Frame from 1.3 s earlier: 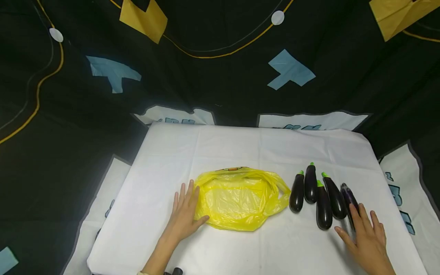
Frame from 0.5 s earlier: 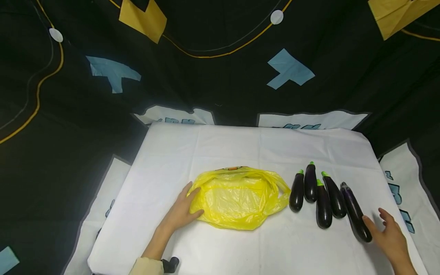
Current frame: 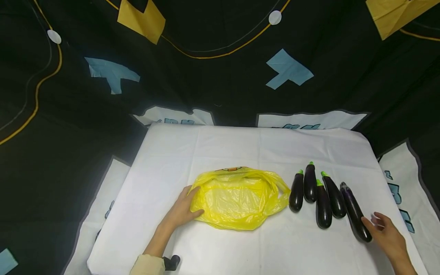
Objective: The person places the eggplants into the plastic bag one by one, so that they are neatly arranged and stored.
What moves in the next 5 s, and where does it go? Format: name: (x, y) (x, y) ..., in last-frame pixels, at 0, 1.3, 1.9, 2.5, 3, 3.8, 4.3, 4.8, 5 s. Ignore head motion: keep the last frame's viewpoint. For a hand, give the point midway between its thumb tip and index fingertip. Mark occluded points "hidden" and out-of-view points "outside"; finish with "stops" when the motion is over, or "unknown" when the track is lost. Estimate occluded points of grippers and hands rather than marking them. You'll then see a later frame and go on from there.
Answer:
long purple eggplant with a grey stem: (355, 212) (354, 212) (358, 210) (345, 204) (326, 197) (276, 189) (251, 189) (233, 196) (227, 198)
right hand: (364, 213) (356, 218) (360, 217) (347, 209) (326, 202) (274, 196) (250, 196) (232, 201) (226, 204)

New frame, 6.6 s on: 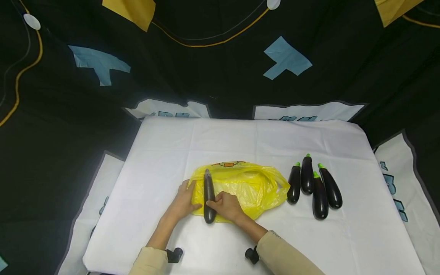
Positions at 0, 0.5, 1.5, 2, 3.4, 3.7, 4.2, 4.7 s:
right hand: (206, 202) (205, 202) (212, 197) (218, 195) (295, 194) (314, 194) (339, 192) (332, 193)

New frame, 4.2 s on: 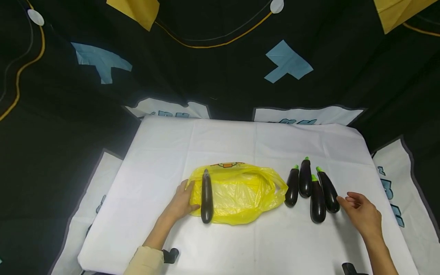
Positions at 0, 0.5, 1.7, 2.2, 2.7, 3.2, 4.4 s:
dark eggplant with a green stem: (329, 190) (329, 189) (332, 191) (332, 193) (334, 193) (326, 189) (293, 181)
right hand: (337, 195) (330, 196) (332, 202) (331, 204) (332, 204) (325, 201) (291, 191)

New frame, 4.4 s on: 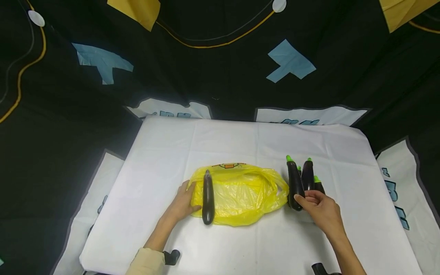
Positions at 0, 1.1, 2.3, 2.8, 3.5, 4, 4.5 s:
dark eggplant with a green stem: (295, 183) (240, 192) (222, 197) stops
right hand: (293, 193) (239, 200) (220, 204) stops

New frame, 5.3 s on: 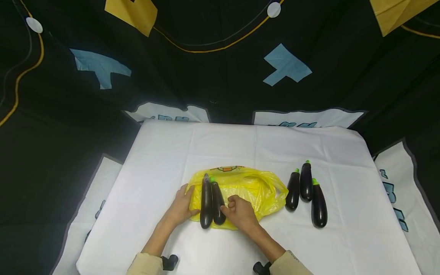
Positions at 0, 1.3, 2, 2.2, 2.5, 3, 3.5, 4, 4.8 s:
right hand: (220, 203) (253, 192) (306, 190) (320, 190) (325, 193) (323, 198) (317, 202) stops

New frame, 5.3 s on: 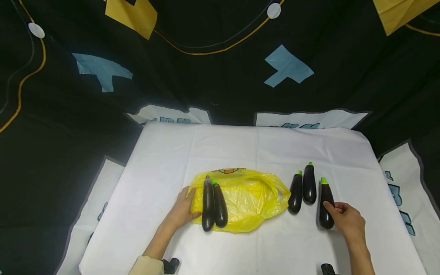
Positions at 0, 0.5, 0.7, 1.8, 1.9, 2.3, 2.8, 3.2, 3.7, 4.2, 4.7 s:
dark eggplant with a green stem: (326, 204) (324, 200) (322, 199) (280, 194) (274, 195) (256, 200) (243, 202) (235, 203) (232, 204) stops
right hand: (324, 204) (322, 201) (320, 199) (277, 192) (271, 193) (252, 198) (238, 199) (231, 202) (227, 202) stops

